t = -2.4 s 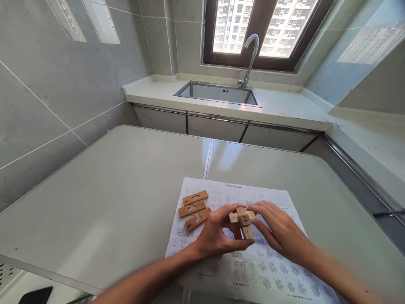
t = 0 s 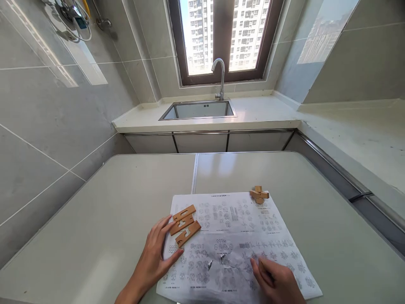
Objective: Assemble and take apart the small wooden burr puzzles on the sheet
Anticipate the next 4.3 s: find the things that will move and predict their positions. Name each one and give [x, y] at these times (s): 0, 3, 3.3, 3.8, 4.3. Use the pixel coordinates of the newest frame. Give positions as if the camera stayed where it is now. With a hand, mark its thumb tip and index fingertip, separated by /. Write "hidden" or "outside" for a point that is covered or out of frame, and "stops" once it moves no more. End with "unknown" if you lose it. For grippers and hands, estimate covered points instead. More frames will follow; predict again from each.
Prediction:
flat wooden piece with closed slot: [184, 213] [186, 214] [195, 220] [201, 220] [205, 221]
flat notched wooden piece: [182, 225] [188, 223] [196, 230] [202, 230] [207, 232]
flat notched wooden piece marked 3: [188, 234] [190, 232] [198, 240] [203, 243] [208, 243]
left hand: [179, 246]/[176, 222] [190, 235]/[186, 217] [198, 243]/[195, 222] [199, 237]/[200, 228] [198, 239]/[196, 239]

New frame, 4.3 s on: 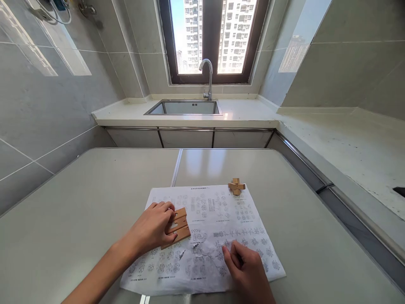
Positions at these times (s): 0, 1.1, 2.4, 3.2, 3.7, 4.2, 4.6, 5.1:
flat wooden piece with closed slot: [178, 214] [189, 221] [180, 188] [186, 190] [183, 188] [192, 197] [191, 197] [183, 189]
flat notched wooden piece: [178, 224] hidden [169, 206] stops
flat notched wooden piece marked 3: [178, 236] [195, 236] [188, 197] [189, 200] [187, 202] [187, 192] [186, 192] [181, 192]
left hand: [170, 232]/[167, 232] [190, 226]/[185, 221] [180, 191]/[186, 189] [192, 211]/[188, 185] [179, 199]/[184, 187] [191, 212]/[192, 193] [192, 211]/[191, 193] [181, 198]/[183, 191]
right hand: [224, 249]/[240, 268] [212, 243]/[212, 249] [192, 199]/[195, 206] [192, 201]/[196, 209] [186, 207]/[188, 209] [189, 204]/[189, 208] [188, 205]/[191, 211] [187, 212]/[188, 212]

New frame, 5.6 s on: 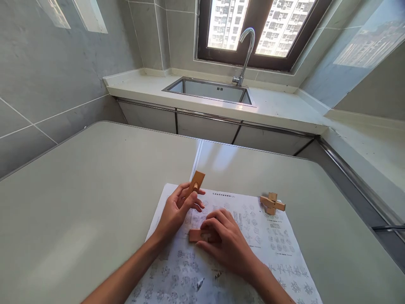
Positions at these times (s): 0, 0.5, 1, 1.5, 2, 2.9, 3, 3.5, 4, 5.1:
flat wooden piece with closed slot: [196, 183] [205, 192] [218, 207] [212, 211] [215, 212] [219, 221] [221, 223] [220, 220] [238, 191] [256, 197]
flat notched wooden piece: [200, 236] [218, 218] [236, 199] [228, 209] [217, 210] [210, 222] [208, 223] [207, 217] [237, 193] hidden
flat notched wooden piece marked 3: [204, 194] [203, 193] [215, 205] [216, 210] [215, 208] [215, 211] [216, 214] [217, 225] [237, 192] [255, 198]
left hand: [197, 191]/[199, 186] [209, 206]/[205, 193] [217, 227]/[219, 207] [217, 226]/[220, 209] unknown
right hand: [201, 240]/[202, 231] [219, 219]/[219, 224] [242, 203]/[229, 201] [235, 206]/[222, 208] [227, 212]/[219, 210] [222, 214]/[217, 215] [222, 215]/[217, 215] [223, 218]/[218, 219] [239, 203]/[240, 200] [216, 224]/[212, 223]

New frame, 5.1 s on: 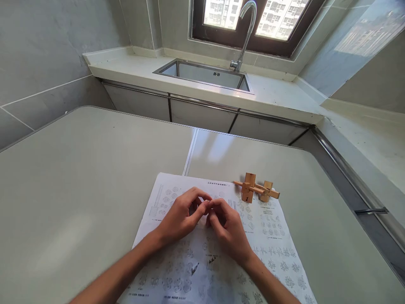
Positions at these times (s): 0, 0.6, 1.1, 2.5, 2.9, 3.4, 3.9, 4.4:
left hand: [210, 202]/[213, 203] [210, 203]/[213, 204] [210, 203]/[213, 203] [203, 193]/[203, 192] [198, 189]/[194, 189] [194, 191]/[171, 199] [193, 189]/[172, 202] [190, 187]/[174, 203]
right hand: [210, 212]/[206, 212] [210, 212]/[206, 211] [210, 213]/[206, 212] [211, 213]/[207, 213] [211, 212]/[206, 213] [213, 212]/[208, 214] [221, 211]/[221, 219] [277, 190]/[270, 193]

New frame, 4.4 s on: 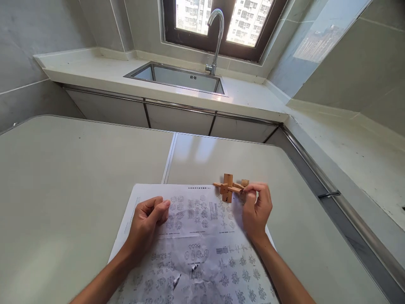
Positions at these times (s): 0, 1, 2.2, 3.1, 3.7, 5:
chunky wooden burr puzzle: [243, 186] [246, 191] [180, 234] [172, 215] [185, 235] [186, 224]
right hand: [252, 191]/[245, 195] [238, 193]/[244, 174] [182, 225]/[163, 221] [188, 209]/[196, 235] [190, 257]/[200, 244] [195, 217]/[202, 215]

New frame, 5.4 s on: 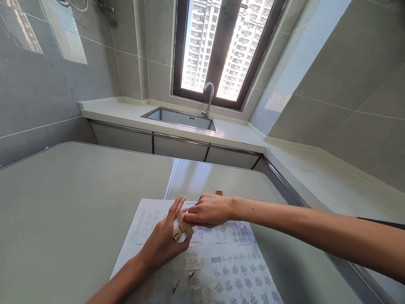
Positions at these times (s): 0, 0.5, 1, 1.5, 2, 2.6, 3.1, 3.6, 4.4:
notched wooden block: hidden hidden [194, 229] [194, 229] [194, 229] [190, 237] [182, 244] [178, 235] [158, 214]
notched wooden block: hidden hidden hidden [177, 212] [199, 217] [196, 229] [189, 236] [183, 232] [162, 213]
notched wooden block: hidden hidden hidden [175, 228] [171, 235] [171, 238] [172, 240] [171, 236] [153, 216]
left hand: [189, 235]/[185, 197] [188, 226]/[186, 199] [180, 210]/[187, 202] [174, 202]/[179, 205] [176, 210]/[170, 222] [176, 213]/[171, 222] [175, 215]/[176, 222] [185, 243]/[189, 219] [170, 219]/[168, 208]
right hand: [192, 223]/[192, 222] [188, 217]/[187, 218] [189, 207]/[188, 209] [189, 209]/[187, 213] [207, 221]/[210, 217] [202, 240]/[210, 235] [184, 261]/[203, 248] [183, 248]/[192, 248] [198, 242]/[197, 246]

